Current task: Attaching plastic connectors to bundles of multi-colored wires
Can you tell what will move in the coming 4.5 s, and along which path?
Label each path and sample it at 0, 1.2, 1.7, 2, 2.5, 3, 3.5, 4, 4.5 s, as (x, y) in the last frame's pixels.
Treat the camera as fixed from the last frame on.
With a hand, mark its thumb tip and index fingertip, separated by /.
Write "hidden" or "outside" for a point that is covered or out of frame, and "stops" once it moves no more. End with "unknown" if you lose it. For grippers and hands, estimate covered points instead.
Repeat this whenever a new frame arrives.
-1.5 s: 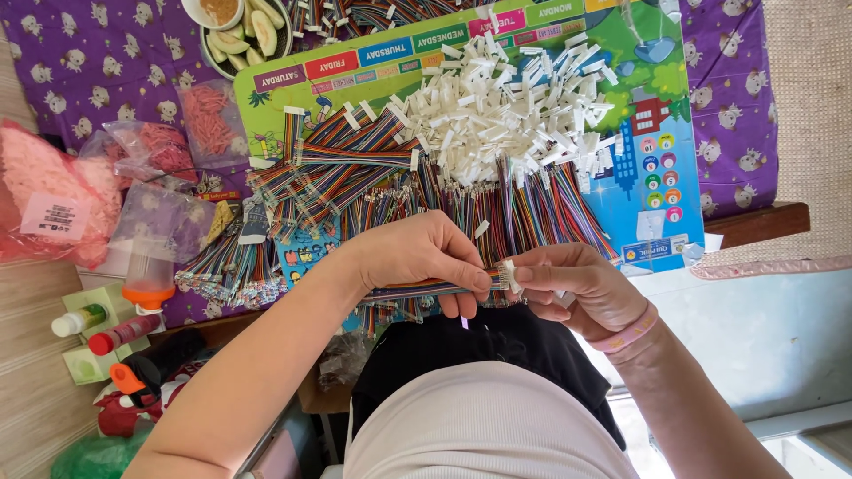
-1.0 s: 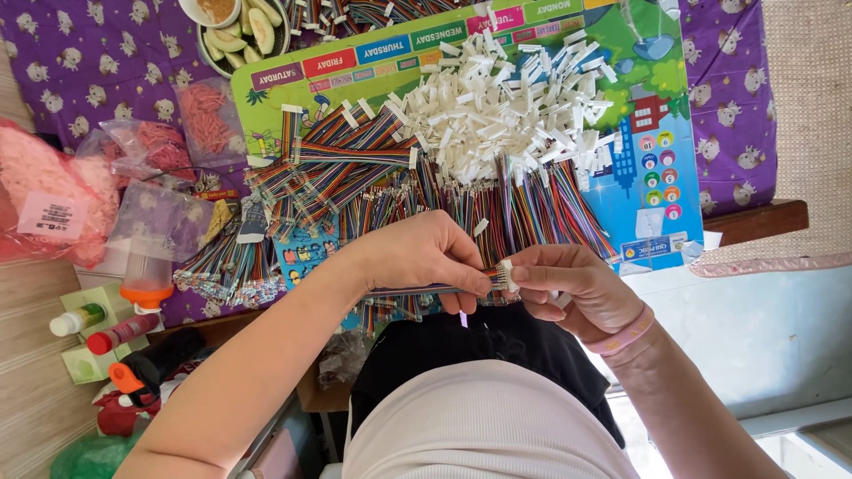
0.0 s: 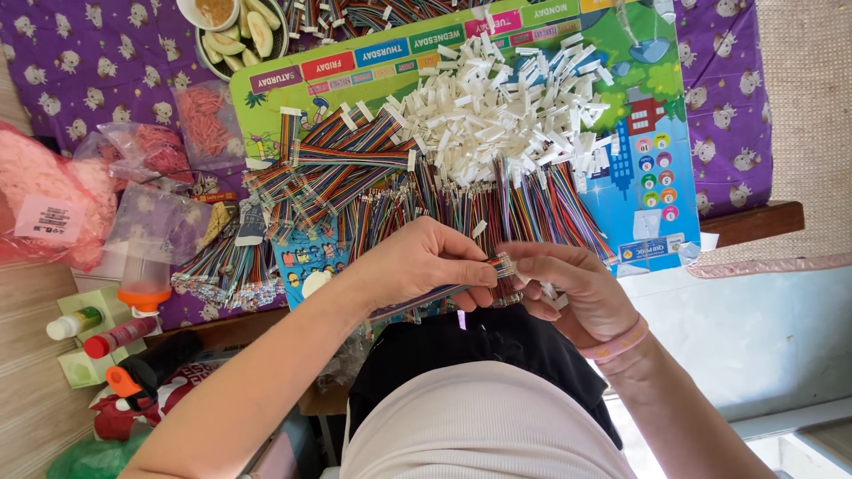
handful of white connectors: (550, 291) (544, 295) (554, 294) (555, 295) (554, 299) (552, 274) (548, 275) (550, 274) (543, 277)
left hand: (498, 283)/(500, 285) (483, 272)/(488, 275) (485, 294)/(485, 298) (487, 291)/(487, 297) (489, 288)/(491, 296) (487, 289)/(493, 295) (492, 290)/(496, 297) (492, 286)/(492, 298) (482, 286)/(485, 305)
right hand: (522, 268)/(503, 255) (508, 261)/(495, 249) (517, 278)/(502, 264) (519, 279)/(502, 263) (522, 282)/(504, 265) (517, 281)/(504, 269) (514, 280)/(505, 276) (512, 274)/(507, 271) (504, 284)/(502, 276)

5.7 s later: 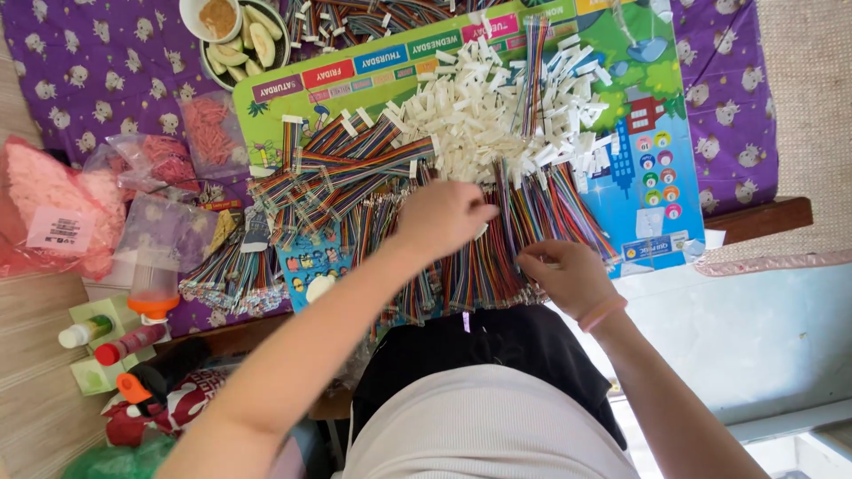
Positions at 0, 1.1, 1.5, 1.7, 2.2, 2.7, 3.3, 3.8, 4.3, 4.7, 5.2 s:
rainbow wire bundle: (509, 224) (495, 212) (477, 219) (480, 235) (458, 297) (455, 305) (461, 307) (453, 309) (455, 310) (448, 315) (446, 282)
left hand: (487, 207)/(477, 213) (519, 236)/(514, 255) (486, 189)/(496, 196) (472, 167)/(488, 166) (509, 264)/(510, 267) (506, 274)/(506, 272) (511, 280)/(509, 281) (507, 278)/(506, 277) (508, 279)/(506, 276) (509, 282)/(508, 284) (490, 261)/(495, 265)
right hand: (519, 254)/(521, 253) (512, 275)/(510, 277) (510, 282)/(509, 289) (516, 303)/(508, 306) (503, 230)/(497, 239) (504, 232)/(503, 251) (510, 236)/(516, 261) (516, 239)/(512, 264) (524, 243)/(511, 262) (507, 243)/(500, 253) (532, 243)/(503, 241)

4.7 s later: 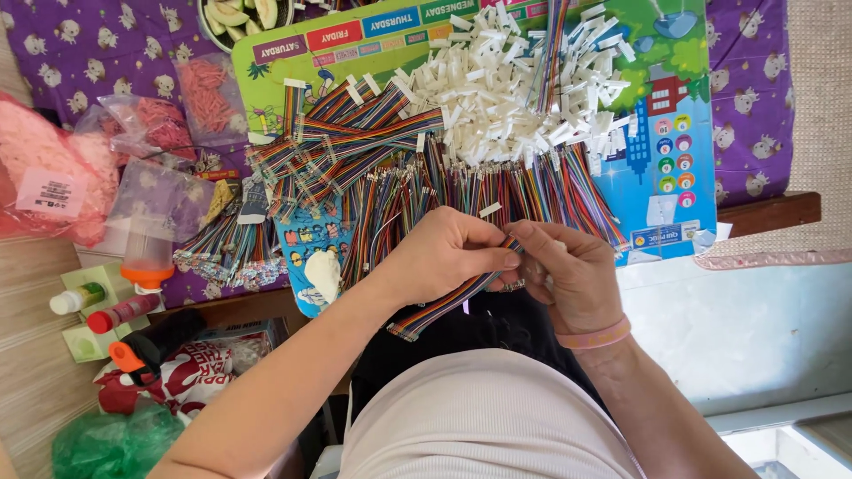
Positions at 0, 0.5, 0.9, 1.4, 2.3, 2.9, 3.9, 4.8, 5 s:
rainbow wire bundle: (455, 294) (455, 260) (456, 294) (445, 278) (439, 275) (441, 274) (441, 271) (452, 257) (450, 255)
white plastic connector: hidden hidden (522, 266) (513, 248) (516, 263) (516, 266) (514, 265) (524, 247) (521, 241)
handful of white connectors: (549, 275) (545, 261) (546, 277) (558, 268) (558, 274) (561, 272) (553, 270) (560, 263) (553, 263)
left hand: (521, 263)/(519, 265) (502, 240)/(507, 245) (513, 282)/(517, 285) (505, 266)/(510, 268) (499, 278)/(499, 281) (495, 281)/(501, 281) (494, 276)/(496, 279) (505, 254)/(500, 272) (501, 242)/(489, 262)
right hand: (521, 223)/(512, 233) (546, 224)/(514, 220) (520, 254)/(508, 231) (516, 259)/(509, 247) (528, 270)/(510, 249) (522, 270)/(511, 261) (514, 272)/(512, 266) (521, 257)/(520, 248) (518, 250)/(517, 243)

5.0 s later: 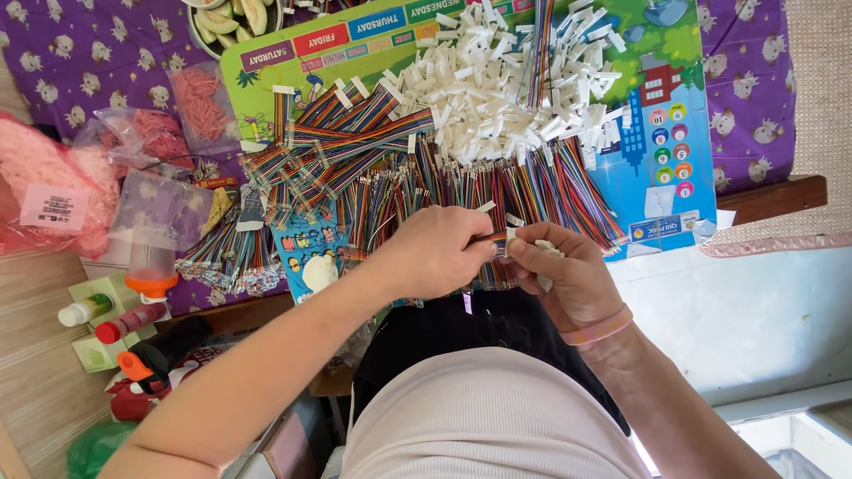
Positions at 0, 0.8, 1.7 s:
rainbow wire bundle: (439, 259) (364, 146) (366, 149)
white plastic connector: (511, 242) (425, 124) (424, 123)
handful of white connectors: (547, 262) (532, 217) (539, 316)
left hand: (493, 244)/(483, 264) (419, 150)/(414, 167) (485, 239)/(497, 250)
right hand: (512, 250)/(511, 243) (499, 211)/(498, 203) (503, 284)/(510, 309)

